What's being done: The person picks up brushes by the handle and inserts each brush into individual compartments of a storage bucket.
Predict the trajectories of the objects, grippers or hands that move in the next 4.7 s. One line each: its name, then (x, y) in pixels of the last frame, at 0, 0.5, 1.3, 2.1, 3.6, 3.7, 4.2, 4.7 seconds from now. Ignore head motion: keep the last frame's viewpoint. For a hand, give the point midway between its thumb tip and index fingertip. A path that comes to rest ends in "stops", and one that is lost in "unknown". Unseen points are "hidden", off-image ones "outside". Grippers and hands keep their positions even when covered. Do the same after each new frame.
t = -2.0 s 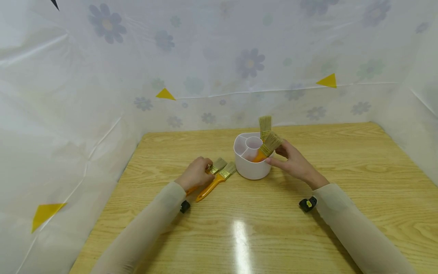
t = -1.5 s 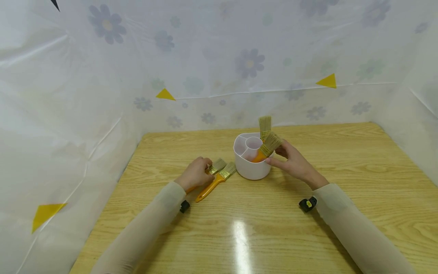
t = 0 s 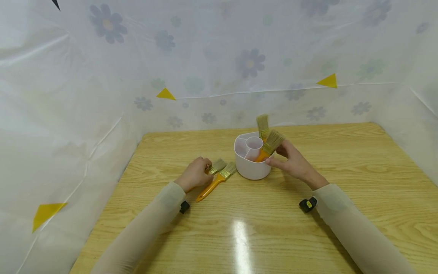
orange-handled paintbrush: (211, 170) (211, 170) (209, 166) (212, 165) (213, 160) (213, 158) (215, 157) (220, 154)
left hand: (214, 171) (214, 171) (214, 167) (218, 166) (219, 159) (219, 158) (222, 155) (227, 152)

